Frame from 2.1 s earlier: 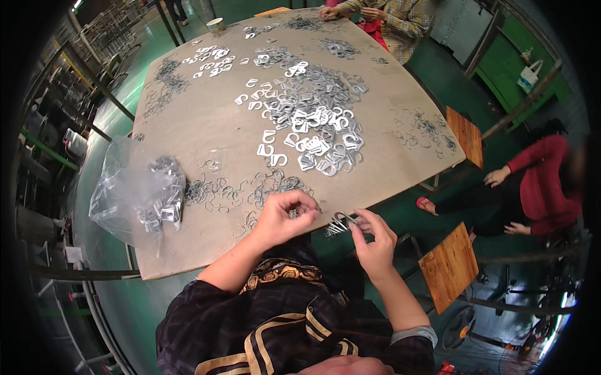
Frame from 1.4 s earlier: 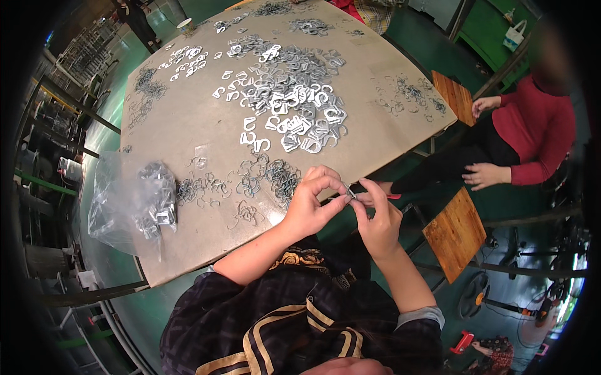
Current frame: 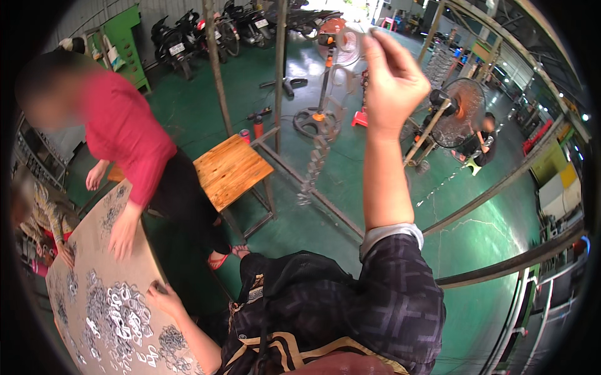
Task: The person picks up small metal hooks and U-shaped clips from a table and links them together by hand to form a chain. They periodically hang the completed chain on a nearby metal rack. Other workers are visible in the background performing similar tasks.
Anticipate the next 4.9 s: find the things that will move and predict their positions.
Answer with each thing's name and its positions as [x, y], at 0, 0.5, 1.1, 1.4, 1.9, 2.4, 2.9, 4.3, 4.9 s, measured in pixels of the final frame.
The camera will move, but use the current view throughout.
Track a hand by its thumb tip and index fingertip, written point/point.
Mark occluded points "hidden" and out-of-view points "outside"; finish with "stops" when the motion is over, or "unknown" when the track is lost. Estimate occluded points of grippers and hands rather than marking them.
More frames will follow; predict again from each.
long chain of metal hooks: [324, 127] [456, 140] [487, 141] [482, 144] [487, 149] [487, 142] [487, 142] [488, 158] [487, 158]
right hand: [364, 40]/[372, 31] [508, 33]/[514, 34] [543, 52]/[559, 71] [544, 53]/[560, 71] [545, 59]/[557, 74] [563, 76]/[568, 90] [472, 212]/[472, 215] [418, 195]/[420, 197] [413, 186]/[414, 191]

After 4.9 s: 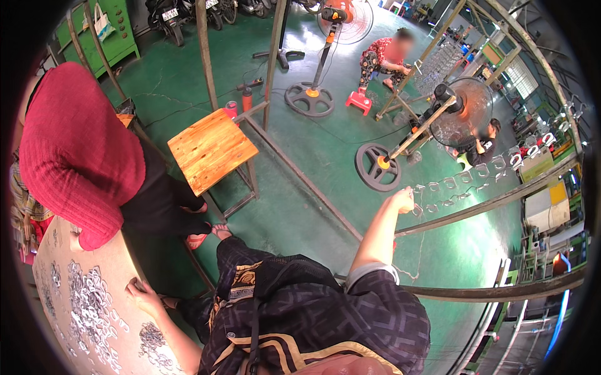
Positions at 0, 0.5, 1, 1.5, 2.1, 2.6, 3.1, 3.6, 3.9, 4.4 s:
short chain of metal hooks: hidden hidden hidden [151, 326] [149, 334] [145, 317] [140, 304] [144, 276] [158, 251] [159, 269]
flat silver hook: hidden hidden hidden [116, 342] [123, 329] [121, 329] [124, 322] hidden hidden hidden
bunch of flat silver hooks: hidden hidden hidden [106, 365] [106, 365] [106, 365] [106, 365] [106, 365] [105, 351] [129, 339]
left hand: [142, 283]/[134, 279] [143, 282]/[135, 278] [175, 272]/[166, 266] [152, 328]/[149, 328] [152, 338]/[150, 337] [146, 321]/[144, 320] [148, 309]/[145, 310] [116, 342]/[110, 346] [103, 335]/[103, 344] [111, 342]/[108, 343]
right hand: [408, 186]/[408, 190] [410, 180]/[408, 183] [217, 218]/[213, 216] [150, 307]/[142, 309] [128, 316]/[126, 316] [127, 305]/[131, 306] [135, 299]/[137, 298] [141, 267]/[142, 267] [156, 244]/[158, 244] [155, 260]/[157, 260]

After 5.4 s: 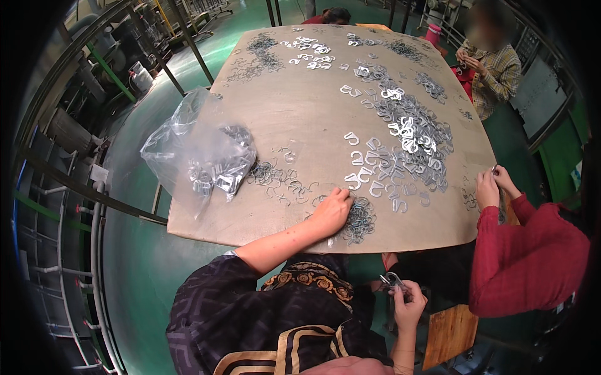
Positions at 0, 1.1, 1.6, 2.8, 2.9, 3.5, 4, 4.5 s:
short chain of metal hooks: [391, 282] [386, 273] [387, 268] [390, 249] [388, 253] [382, 258] [383, 262] [374, 263]
left hand: [341, 208]/[351, 196] [318, 202]/[319, 199] [379, 272]/[381, 265] [376, 269]/[376, 264] [376, 267]/[376, 261] [375, 271]/[373, 266] [310, 203]/[308, 200] [303, 184]/[302, 184]
right hand: [397, 288]/[399, 284] [388, 277]/[391, 275] [384, 273]/[388, 270] [398, 246]/[400, 239] [393, 255]/[395, 248] [387, 263]/[389, 255] [390, 268]/[390, 261] [383, 269]/[383, 262]

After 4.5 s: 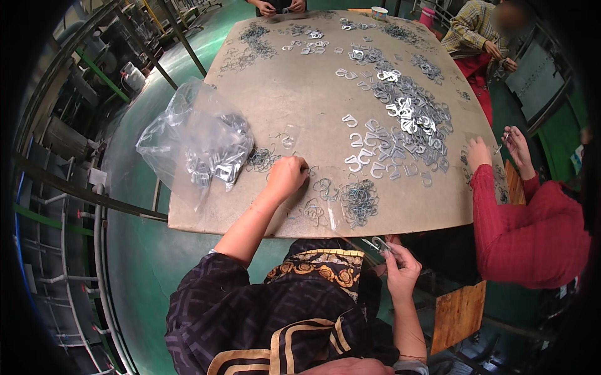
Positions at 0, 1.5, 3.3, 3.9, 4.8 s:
short chain of metal hooks: [378, 246] [373, 251] [381, 253] [385, 257] [374, 254]
left hand: [302, 168]/[301, 169] [367, 245]/[365, 241] [379, 260]/[378, 254] [305, 191]/[306, 191] [376, 261]/[378, 256]
right hand: [388, 251]/[388, 244] [377, 255]/[386, 239] [391, 249]/[393, 241] [393, 256]/[396, 244] [408, 211]/[412, 202]

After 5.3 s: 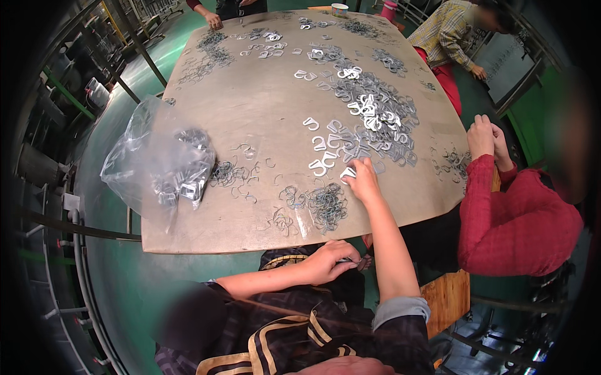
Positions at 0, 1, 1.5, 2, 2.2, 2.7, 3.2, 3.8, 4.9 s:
short chain of metal hooks: [357, 262] [361, 245] [362, 245] [357, 248] [356, 248] [354, 247] [359, 250] [362, 257] [361, 250]
left hand: [353, 267]/[353, 263] [309, 206]/[298, 184] [316, 186]/[317, 181] [309, 182]/[309, 180] [309, 182]/[311, 182] [310, 182]/[308, 182] [353, 251]/[351, 245] [360, 263]/[358, 258] [348, 227]/[353, 216]
right hand: [345, 178]/[349, 166] [375, 245]/[380, 246] [375, 246]/[380, 246] [366, 250]/[371, 249] [364, 250]/[369, 249] [362, 254]/[368, 246] [359, 253]/[372, 239] [377, 171]/[391, 167] [376, 251]/[382, 233]

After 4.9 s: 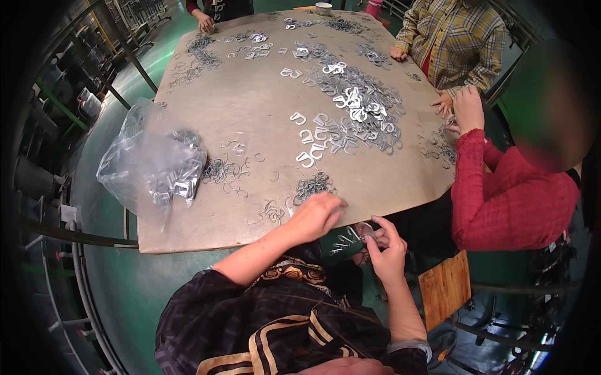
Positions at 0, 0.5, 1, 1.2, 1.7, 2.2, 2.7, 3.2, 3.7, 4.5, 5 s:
bunch of flat silver hooks: [312, 145] [312, 145] [312, 145] [312, 145] [312, 145] [312, 145] [332, 136] [336, 173] stops
bunch of small wire hooks: [225, 172] [225, 172] [225, 172] [225, 172] [225, 172] [225, 172] [225, 172] [225, 172] [230, 169] [279, 167] [279, 167]
left hand: [338, 215]/[342, 205] [276, 177]/[274, 175] [291, 179]/[288, 176] [346, 235]/[346, 229] [359, 243]/[357, 238] [353, 193]/[353, 183] [352, 159]/[336, 138] [337, 132]/[321, 120] [262, 163]/[239, 154] [245, 150]/[231, 145] [240, 161]/[221, 155]
right hand: [368, 238]/[372, 219] [371, 241]/[377, 221] [364, 240]/[373, 220] [360, 239]/[369, 219] [357, 243]/[372, 223] [368, 246]/[378, 227] [372, 242]/[382, 225] [374, 244]/[383, 228] stops

